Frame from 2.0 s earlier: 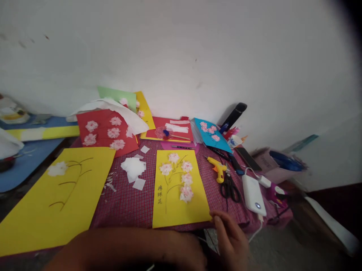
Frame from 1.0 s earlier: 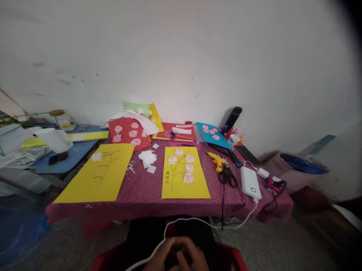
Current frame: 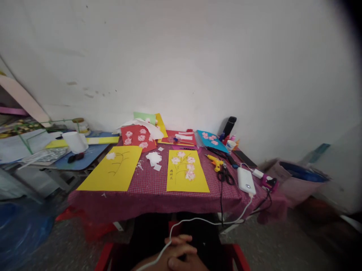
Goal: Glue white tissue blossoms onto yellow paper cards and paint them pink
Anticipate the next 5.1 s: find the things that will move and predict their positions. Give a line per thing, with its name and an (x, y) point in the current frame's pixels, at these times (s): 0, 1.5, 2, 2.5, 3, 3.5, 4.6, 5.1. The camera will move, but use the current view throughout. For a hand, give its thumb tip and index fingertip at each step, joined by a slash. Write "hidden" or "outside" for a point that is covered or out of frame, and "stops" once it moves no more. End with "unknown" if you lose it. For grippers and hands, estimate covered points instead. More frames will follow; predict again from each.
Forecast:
left hand: outside/(195, 252) (168, 253)/(173, 250) (163, 229)/(163, 226) (147, 214)/(147, 205) (159, 202)/(164, 199) (168, 193)/(171, 187) (168, 193)/(171, 186) (167, 192)/(170, 184)
right hand: (170, 270)/(163, 243) (203, 234)/(200, 236) (188, 232)/(186, 232) unknown

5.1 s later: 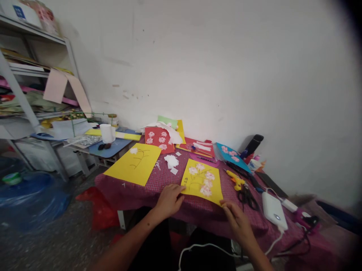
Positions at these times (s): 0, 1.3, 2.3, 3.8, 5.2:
yellow card with pink blossoms and writing: (201, 180) (205, 191) (201, 192) (162, 131) (161, 135)
left hand: (183, 198)/(186, 190) (190, 198)/(184, 201) (190, 208)/(189, 202) (154, 138)/(155, 134) unknown
right hand: (225, 208)/(222, 208) (223, 213)/(223, 217) (221, 214)/(218, 215) (170, 139)/(170, 140) (151, 168)/(152, 166)

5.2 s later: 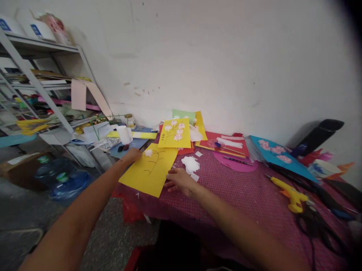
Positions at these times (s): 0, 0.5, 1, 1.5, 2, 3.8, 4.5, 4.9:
yellow card with one white blossom: (151, 169) (147, 167) (156, 180) (222, 193) (227, 193) (228, 189) (228, 187) (227, 194)
right hand: (165, 177)/(166, 173) (162, 174)/(167, 168) (181, 200)/(180, 185) (259, 220)/(254, 208) (261, 211)/(255, 203) (266, 209)/(260, 209) (264, 209)/(258, 209) (261, 210)/(256, 210)

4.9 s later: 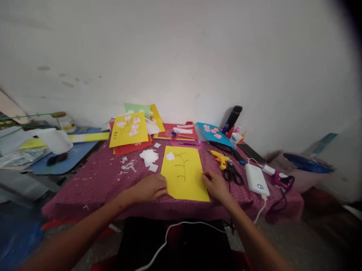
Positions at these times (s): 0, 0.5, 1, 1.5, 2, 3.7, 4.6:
left hand: (168, 190)/(165, 193) (173, 194)/(170, 195) (175, 209)/(168, 200) (193, 204)/(188, 199) (189, 201)/(188, 198) (193, 199)/(187, 203) (193, 202)/(193, 199)
right hand: (203, 175)/(201, 177) (205, 174)/(204, 176) (203, 175)/(203, 177) (201, 172)/(201, 173) (177, 149)/(177, 152) (178, 161)/(171, 155) (176, 160)/(170, 156)

